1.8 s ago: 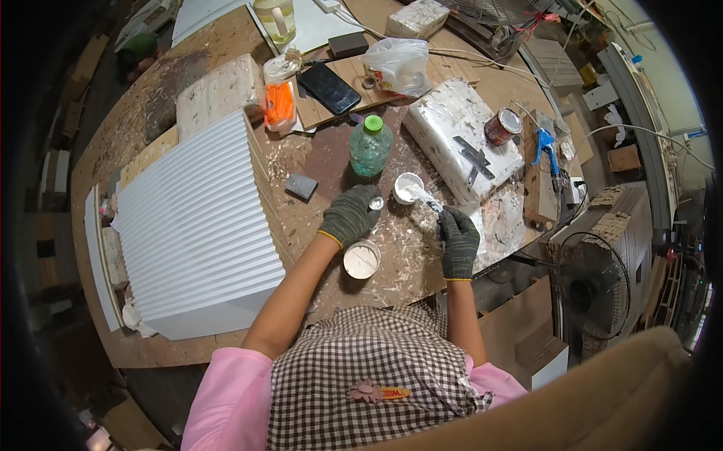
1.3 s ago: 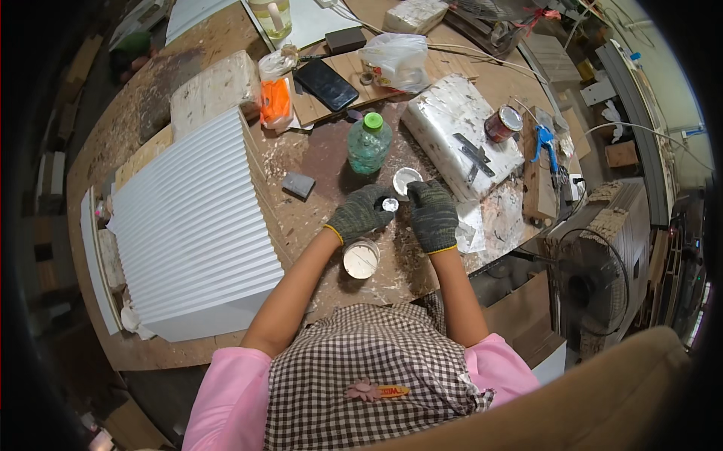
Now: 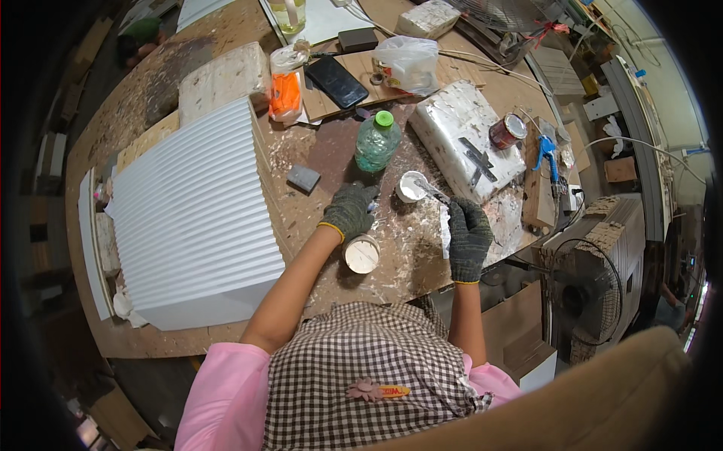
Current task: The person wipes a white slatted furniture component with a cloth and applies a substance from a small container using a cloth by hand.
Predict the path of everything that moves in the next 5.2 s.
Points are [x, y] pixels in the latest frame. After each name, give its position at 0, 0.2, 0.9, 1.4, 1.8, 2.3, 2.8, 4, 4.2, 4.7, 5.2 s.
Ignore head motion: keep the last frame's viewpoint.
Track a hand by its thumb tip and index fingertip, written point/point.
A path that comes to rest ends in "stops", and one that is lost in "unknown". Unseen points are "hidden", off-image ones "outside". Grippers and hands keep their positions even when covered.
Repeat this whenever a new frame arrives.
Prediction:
small blue cap with white paste: [372, 205] [342, 187] [342, 187] [342, 187] [342, 187] [342, 187] [342, 187] hidden hidden [375, 190] [374, 193]
paste-coated metal spatula: [435, 193] [428, 192] [420, 205] [427, 210] [429, 205] hidden hidden [438, 198] [430, 195] [398, 197] [390, 203]
small white paste cup: [412, 187] [413, 186] [415, 196] [420, 202] [414, 190] [417, 200] hidden [408, 187] stops
left hand: [374, 214]/[376, 187] [398, 204]/[400, 163] [418, 212]/[426, 173] [419, 218]/[434, 185] [417, 203]/[420, 163] [418, 208]/[433, 174] [427, 206]/[453, 186] [349, 192]/[346, 178] [345, 193]/[343, 185] [377, 202]/[365, 163] [376, 209]/[364, 165]
right hand: [453, 208]/[454, 202] [446, 205]/[447, 197] [426, 214]/[424, 206] [435, 215]/[435, 211] [443, 221]/[441, 216] [433, 212]/[432, 197] [437, 218]/[437, 208] [450, 209]/[448, 202] [445, 208]/[443, 201] [428, 212]/[430, 202] [422, 226]/[415, 211]

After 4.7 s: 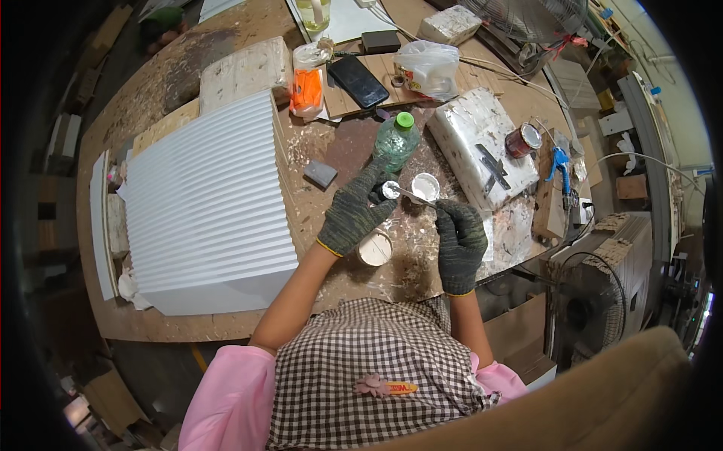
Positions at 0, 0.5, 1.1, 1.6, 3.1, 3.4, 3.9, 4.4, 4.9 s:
small blue cap with white paste: [391, 189] [390, 192] [390, 195] [389, 196] [383, 195] [384, 199] stops
paste-coated metal spatula: [413, 197] [406, 203] [407, 205] [405, 205] [401, 210] [397, 207] [389, 210] stops
left hand: [392, 202]/[383, 162] [391, 208]/[382, 164] [391, 211]/[383, 166] [390, 211]/[379, 167] [385, 207]/[373, 162] [383, 209]/[377, 171] [383, 215]/[364, 168] [379, 216]/[369, 175] [380, 213]/[368, 169]
right hand: [442, 214]/[444, 204] [435, 228]/[429, 211] [437, 228]/[425, 208] [437, 229]/[420, 208] [425, 237]/[415, 218] [419, 236]/[411, 217] [416, 239]/[403, 216] [428, 236]/[407, 216] [429, 235]/[409, 215]

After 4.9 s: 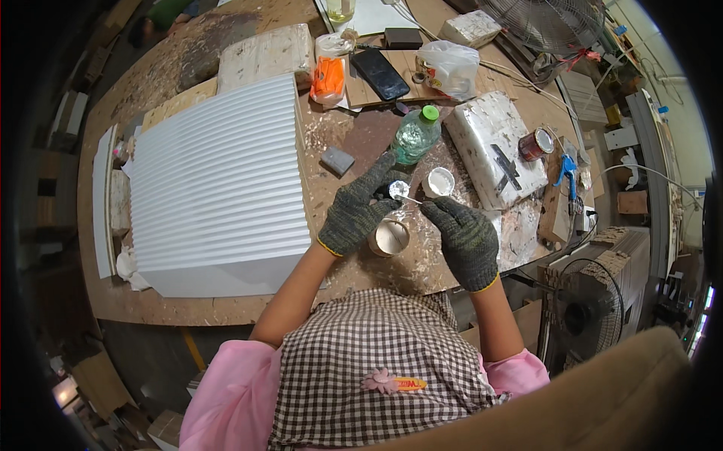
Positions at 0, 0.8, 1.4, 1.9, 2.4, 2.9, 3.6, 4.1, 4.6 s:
small blue cap with white paste: [399, 191] [407, 184] [413, 187] [412, 180] [419, 176] [419, 177] [414, 174] [410, 173] [408, 172]
paste-coated metal spatula: [413, 201] hidden hidden [448, 181] [431, 177] [429, 184] [431, 188] [432, 185] [435, 191]
left hand: [399, 202]/[390, 157] [406, 192]/[409, 167] [413, 196]/[417, 173] [412, 186]/[410, 163] [419, 188]/[417, 158] [418, 188]/[418, 156] [413, 184]/[414, 153] [415, 186]/[408, 148] [409, 184]/[403, 149]
right hand: [447, 226]/[430, 204] [447, 186]/[441, 179] [454, 184]/[450, 181] [467, 180]/[463, 176] [455, 191]/[449, 177] [456, 207]/[446, 187] [454, 202]/[453, 192] [455, 205]/[455, 194] [454, 214]/[447, 200]

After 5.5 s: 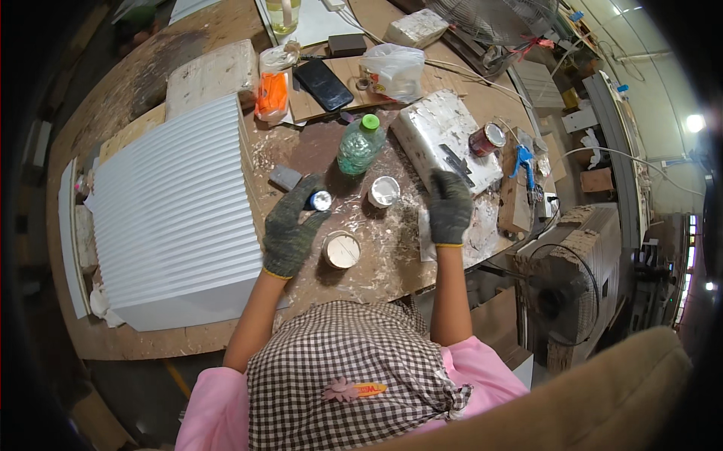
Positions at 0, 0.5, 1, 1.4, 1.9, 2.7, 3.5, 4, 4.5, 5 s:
small blue cap with white paste: [321, 201] [313, 214] [290, 248] [274, 259] [264, 267] [216, 301] [145, 318] [141, 310] [140, 301] [134, 303]
red paper cup of powder: [341, 250] [341, 250] [341, 250] [341, 250] [396, 207] [394, 184] [368, 202] stops
thin metal scraper blade: [454, 183] [454, 183] [456, 184] hidden hidden hidden hidden [108, 345] [105, 338] [102, 331]
left hand: [327, 212]/[317, 180] [318, 228]/[301, 192] [300, 258]/[276, 225] [286, 269]/[259, 240] [275, 277]/[248, 248] [229, 306]/[199, 288] [155, 321]/[129, 305] [151, 314]/[126, 295] [149, 306]/[126, 286] [145, 306]/[121, 289]
right hand: [433, 182]/[435, 175] [463, 173]/[471, 172] [462, 167]/[466, 164] [417, 214]/[418, 194] [395, 223]/[423, 187] [393, 186]/[421, 160] [166, 327]/[144, 317] [151, 321]/[137, 314] [154, 309]/[134, 302] [150, 313]/[133, 306]

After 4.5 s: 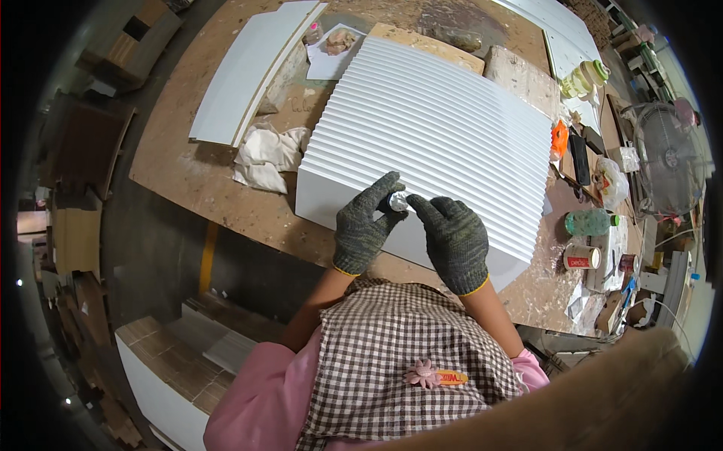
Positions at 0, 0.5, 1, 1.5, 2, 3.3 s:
small blue cap with white paste: [399, 201] [387, 196] [386, 190] [390, 188] [391, 186] [384, 187]
thin metal scraper blade: [397, 209] [396, 201] [397, 195] [397, 189] [398, 183] hidden
left hand: [405, 212]/[395, 174] [396, 209]/[385, 170] [395, 200]/[385, 163] [396, 195]/[390, 163] [398, 197]/[388, 160] [391, 196]/[382, 160]
right hand: [431, 223]/[413, 200] [424, 224]/[406, 201] [416, 217]/[397, 192] [418, 212]/[401, 187] [417, 208]/[404, 184] [412, 205]/[395, 183]

